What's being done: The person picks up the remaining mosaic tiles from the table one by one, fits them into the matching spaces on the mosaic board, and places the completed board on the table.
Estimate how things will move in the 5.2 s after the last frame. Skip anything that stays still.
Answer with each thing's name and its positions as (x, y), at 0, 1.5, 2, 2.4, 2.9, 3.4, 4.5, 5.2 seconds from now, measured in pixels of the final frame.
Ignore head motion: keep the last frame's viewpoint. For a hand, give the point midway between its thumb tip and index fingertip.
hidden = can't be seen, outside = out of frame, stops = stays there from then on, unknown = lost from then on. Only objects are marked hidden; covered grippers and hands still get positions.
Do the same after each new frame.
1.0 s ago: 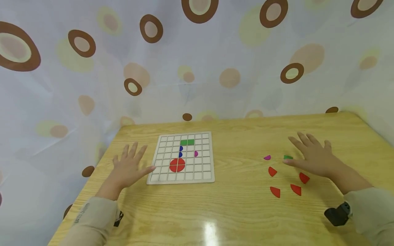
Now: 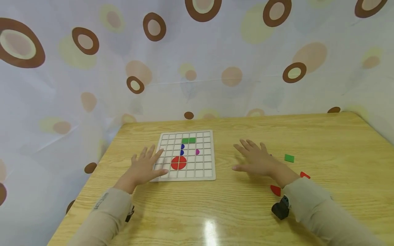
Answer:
white grid mosaic board: (184, 155) (185, 155) (184, 155) (184, 155) (186, 156) (189, 157) (204, 161) (212, 162)

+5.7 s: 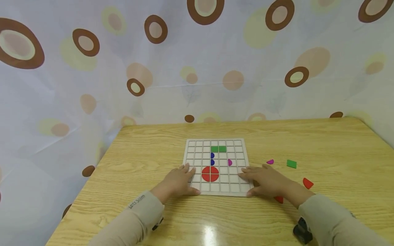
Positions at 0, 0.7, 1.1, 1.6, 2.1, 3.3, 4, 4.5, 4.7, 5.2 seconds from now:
right hand: (244, 182) (245, 182) (247, 179) (253, 174) (266, 174) (298, 171) (303, 181) (304, 181) (305, 181) (307, 182)

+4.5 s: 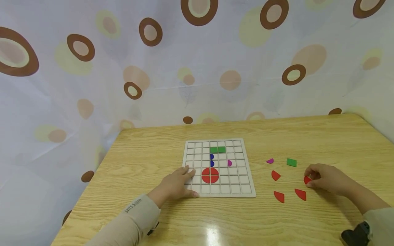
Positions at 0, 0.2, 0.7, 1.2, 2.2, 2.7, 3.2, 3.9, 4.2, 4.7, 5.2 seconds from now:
red quarter-circle tile: (308, 180) (308, 180) (310, 182) (309, 185) (280, 176) (267, 177) (260, 176) (254, 176) (250, 177) (245, 179) (241, 178)
right hand: (304, 180) (305, 179) (307, 181) (305, 178) (279, 174) (269, 173) (258, 173) (252, 170) (250, 172) (246, 172) (243, 172)

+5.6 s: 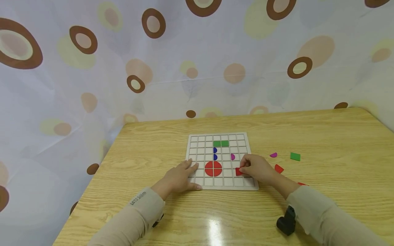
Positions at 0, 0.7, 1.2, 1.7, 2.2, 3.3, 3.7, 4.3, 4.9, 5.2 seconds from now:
right hand: (243, 167) (239, 168) (239, 170) (239, 169) (238, 170) (238, 170) (239, 169) (251, 168) (269, 170) (273, 174)

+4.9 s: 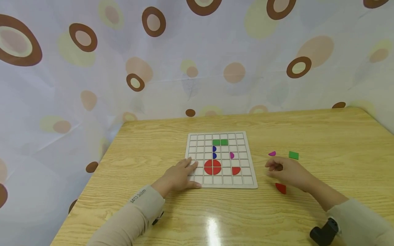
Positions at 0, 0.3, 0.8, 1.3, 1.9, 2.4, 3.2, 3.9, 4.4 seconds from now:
red quarter-circle tile: (281, 188) (281, 188) (281, 188) (280, 187) (278, 187) (279, 187) (278, 188) (264, 181) (251, 176)
right hand: (267, 168) (272, 172) (276, 179) (277, 184) (278, 186) (279, 186) (279, 184) (265, 176) (253, 172)

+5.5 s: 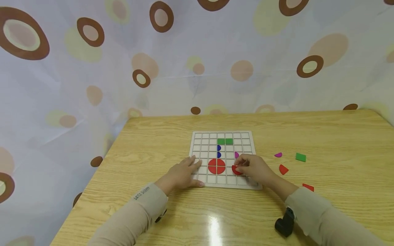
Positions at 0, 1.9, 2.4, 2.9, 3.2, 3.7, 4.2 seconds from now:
right hand: (239, 165) (235, 166) (235, 168) (234, 168) (234, 168) (241, 168) (253, 170)

